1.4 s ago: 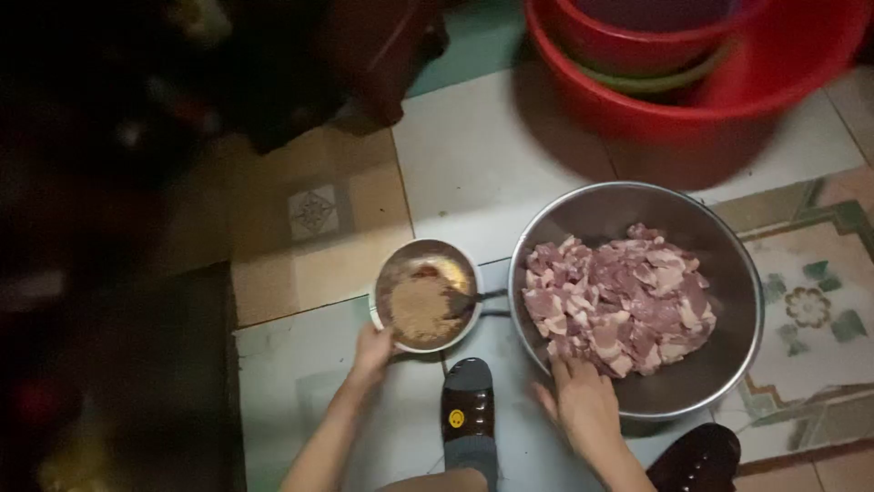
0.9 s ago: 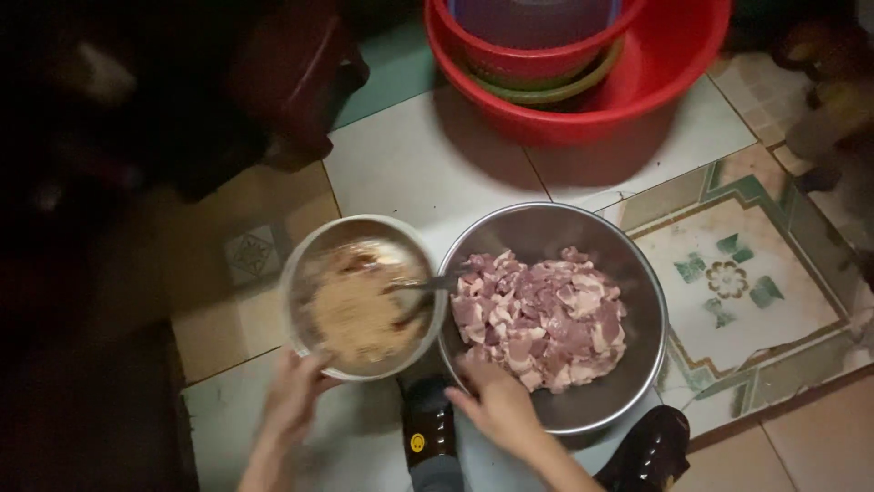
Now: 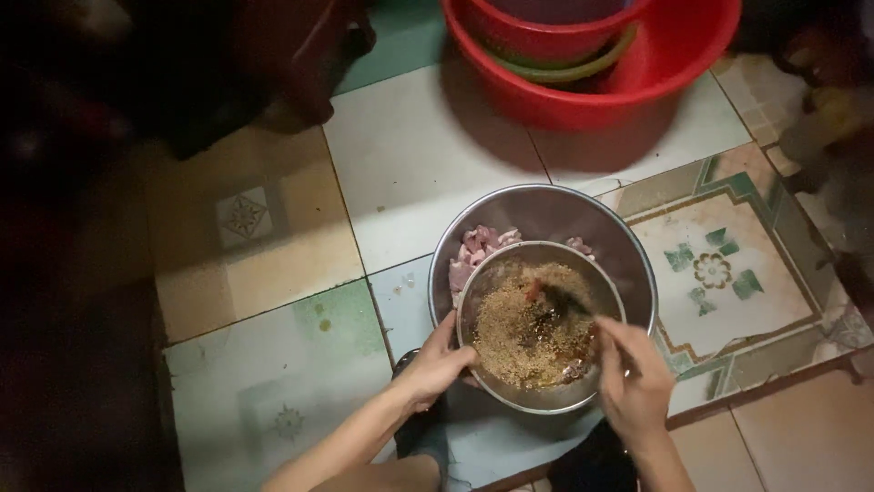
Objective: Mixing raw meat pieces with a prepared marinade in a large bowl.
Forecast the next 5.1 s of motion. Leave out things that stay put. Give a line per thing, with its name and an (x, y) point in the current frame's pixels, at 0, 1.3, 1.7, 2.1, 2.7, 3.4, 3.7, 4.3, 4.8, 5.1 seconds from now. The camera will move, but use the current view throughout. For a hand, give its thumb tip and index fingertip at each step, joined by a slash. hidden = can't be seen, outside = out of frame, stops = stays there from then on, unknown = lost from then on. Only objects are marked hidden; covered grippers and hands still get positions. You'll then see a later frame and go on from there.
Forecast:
small steel bowl: (541, 327) (530, 315) (542, 340) (521, 299) (536, 314) (533, 335) (525, 336) (523, 333) (511, 300) (515, 316)
metal spoon: (579, 312) (592, 351) (568, 300) (589, 337) (542, 333) (517, 320) (541, 332) (555, 292) (509, 362) (585, 277)
left hand: (474, 358)/(471, 308) (463, 344)/(463, 303) (470, 359)/(477, 313) (477, 348)/(470, 304) (484, 366)/(492, 343) (476, 381)/(493, 364) (468, 376)/(477, 353) (462, 371)/(463, 334) (480, 359)/(492, 333) (472, 372)/(481, 337)
right hand: (603, 337)/(598, 319) (612, 368)/(599, 350) (583, 307)/(570, 283) (606, 352)/(600, 334) (565, 380)/(555, 357) (544, 340)/(518, 322) (565, 362)/(546, 349) (596, 314)/(574, 285) (528, 393)/(521, 373) (601, 322)/(596, 304)

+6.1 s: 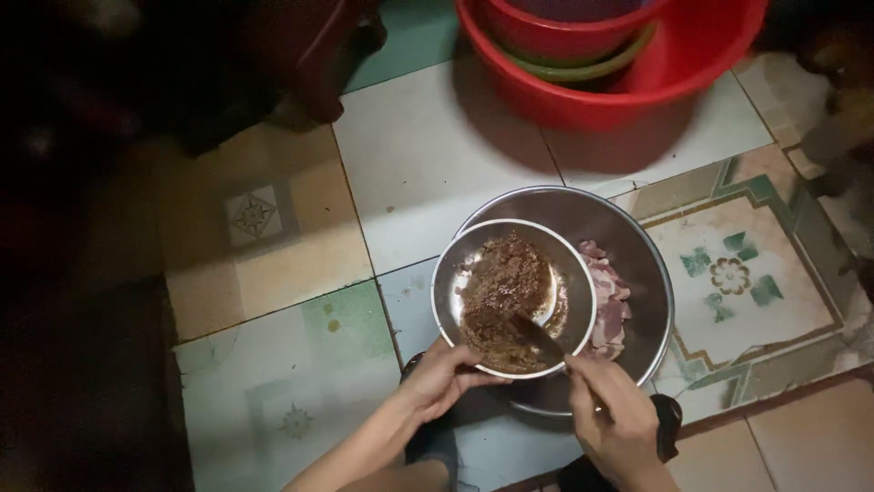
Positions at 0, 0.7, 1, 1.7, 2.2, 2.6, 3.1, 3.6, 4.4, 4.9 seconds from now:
small steel bowl: (513, 298) (493, 294) (490, 300) (466, 313) (412, 301) (416, 280) (418, 296) (416, 300) (465, 313) (297, 328)
metal spoon: (553, 350) (599, 330) (564, 345) (585, 334) (554, 348) (610, 290) (605, 280) (599, 268) (504, 266) (414, 278)
pile of raw meat pieces: (608, 301) (608, 301) (608, 301) (608, 301) (608, 301) (588, 310) (574, 295) (547, 306) (440, 259) (440, 259)
left hand: (476, 353)/(488, 329) (461, 352)/(475, 328) (459, 356)/(471, 331) (438, 370)/(447, 344) (418, 353)/(425, 322) (398, 345)/(406, 322) (399, 360)/(404, 334) (398, 365)/(407, 341) (438, 371)/(438, 337) (304, 390)/(314, 375)
right hand: (582, 374)/(576, 355) (623, 382)/(623, 355) (600, 385)/(601, 358) (617, 361)/(605, 345) (579, 374)/(563, 364) (619, 303)/(607, 302) (546, 353)/(544, 339) (622, 286)/(621, 278) (571, 279)/(546, 270) (447, 294)/(436, 284)

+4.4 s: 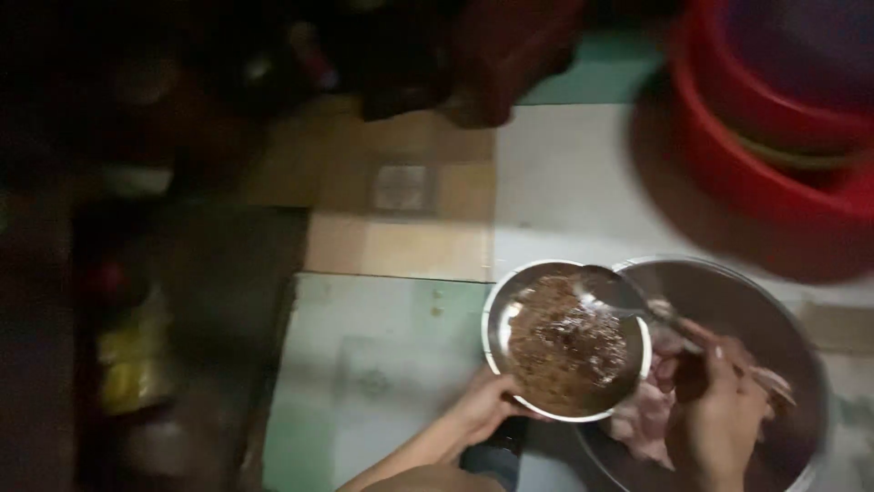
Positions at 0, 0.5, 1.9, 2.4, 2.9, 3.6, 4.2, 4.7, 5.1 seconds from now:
small steel bowl: (565, 340) (397, 293) (659, 368) (652, 378) (646, 346) (641, 361) (625, 330) (649, 359) (653, 371)
metal spoon: (642, 309) (523, 286) (482, 274) stops
left hand: (520, 385)/(528, 352) (386, 350)/(397, 340) (579, 381)/(607, 352) (569, 382)/(599, 355) (581, 370)/(605, 352) (570, 380)/(600, 363) (561, 354)/(588, 337) (579, 382)/(607, 355) (573, 384)/(602, 354)
right hand: (714, 350)/(684, 330) (550, 315)/(540, 301) (630, 345)/(618, 305) (617, 329)/(626, 325) (647, 366)/(629, 342) (606, 386)/(584, 346) (632, 389)/(650, 330) (622, 367)/(613, 304) (652, 358)/(633, 332)

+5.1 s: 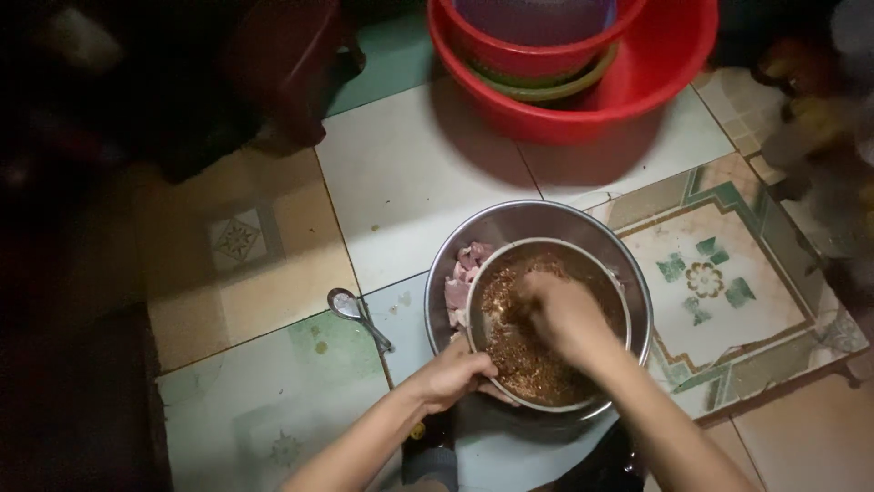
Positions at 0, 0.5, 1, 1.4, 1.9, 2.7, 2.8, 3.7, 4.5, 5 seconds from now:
small steel bowl: (549, 324) (557, 334) (552, 342) (522, 299) (518, 305) (557, 326) (557, 330) (540, 316) (541, 302) (524, 297)
left hand: (492, 366)/(507, 326) (495, 379)/(509, 337) (484, 374)/(507, 349) (490, 343)/(509, 326) (480, 354)/(493, 323) (499, 371)/(520, 339) (499, 372)/(515, 332) (477, 347)/(498, 325) (502, 356)/(511, 320) (479, 344)/(491, 311)
right hand: (545, 312)/(524, 297) (549, 314)/(526, 295) (542, 321)/(515, 291) (543, 338)/(516, 300) (553, 345)/(522, 313) (552, 306)/(539, 279) (519, 351)/(496, 304) (542, 333)/(500, 293) (521, 353)/(502, 318) (546, 339)/(496, 315)

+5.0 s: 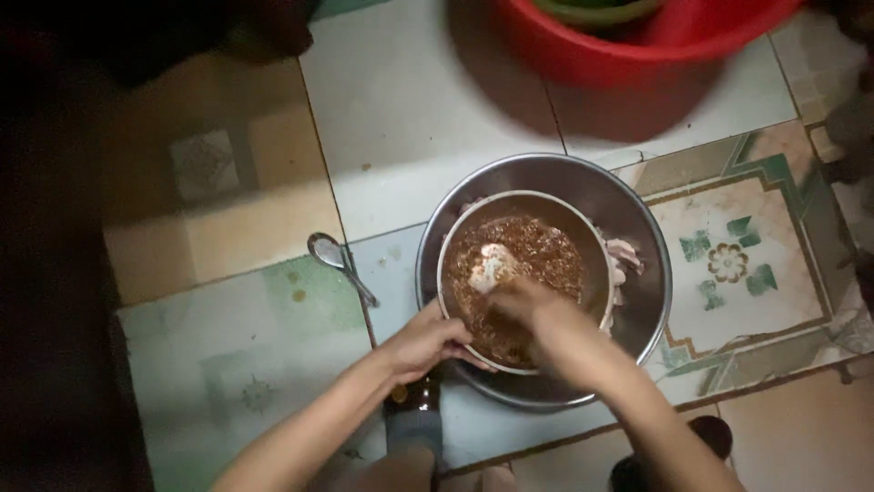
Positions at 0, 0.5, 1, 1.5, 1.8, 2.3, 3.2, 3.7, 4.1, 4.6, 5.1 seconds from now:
small steel bowl: (526, 282) (537, 281) (535, 267) (515, 264) (505, 267) (502, 240) (503, 209) (535, 252) (535, 253) (488, 195) (541, 260)
pile of raw meat pieces: (623, 267) (623, 267) (623, 267) (623, 267) (623, 267) (623, 267) (555, 293) (586, 307) (535, 309) (551, 290) (594, 314)
left hand: (468, 330)/(486, 292) (461, 322)/(484, 295) (491, 322)/(510, 300) (463, 320)/(473, 278) (447, 317)/(463, 284) (454, 302)/(458, 259) (453, 269)/(440, 213) (464, 317)/(470, 228) (442, 280)/(466, 209) (444, 267)/(431, 209) (488, 296)/(475, 229)
right hand: (545, 335)/(491, 300) (520, 296)/(490, 265) (512, 268)/(509, 226) (537, 258)/(523, 228) (520, 335)/(492, 313) (521, 293)/(512, 260) (566, 312)/(565, 279) (490, 326)/(470, 287) (557, 339)/(547, 322) (497, 337)/(489, 327) (520, 281)/(504, 258)

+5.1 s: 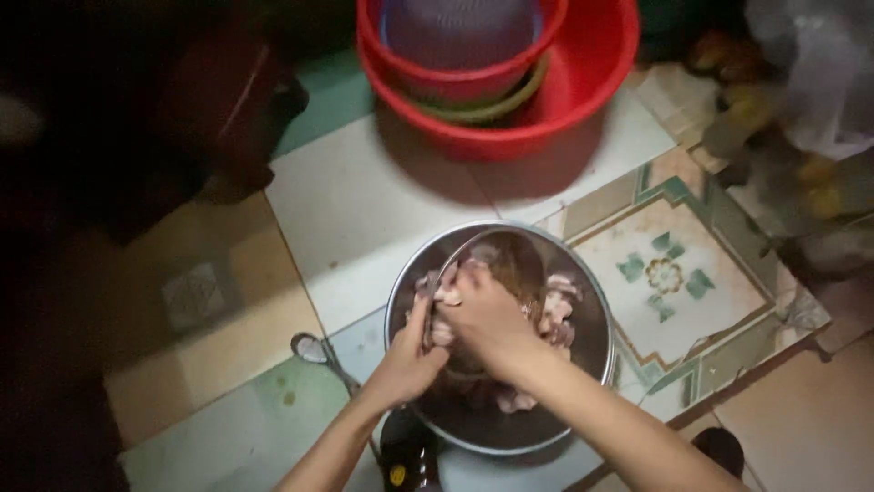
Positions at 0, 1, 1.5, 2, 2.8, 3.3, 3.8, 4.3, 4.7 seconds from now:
small steel bowl: (485, 298) (422, 239) (428, 251) (476, 281) (476, 270) (313, 253) (301, 274) (299, 267) (299, 267)
pile of raw meat pieces: (526, 328) (510, 324) (499, 318) (490, 330) (507, 325) (491, 327) (479, 327) (478, 330) (487, 337)
left hand: (447, 341)/(424, 285) (396, 314)/(383, 272) (401, 316)/(389, 273) (423, 316)/(422, 282) (433, 337)/(433, 288) (292, 294)/(309, 285) (276, 302)/(294, 301) (399, 337)/(359, 311) (388, 333)/(381, 309)
right hand: (466, 318)/(447, 302) (446, 390)/(431, 371) (482, 368)/(477, 352) (433, 318)/(429, 306) (465, 337)/(456, 315) (495, 323)/(460, 280) (540, 380)/(499, 337) (519, 365)/(497, 332) (418, 355)/(438, 345)

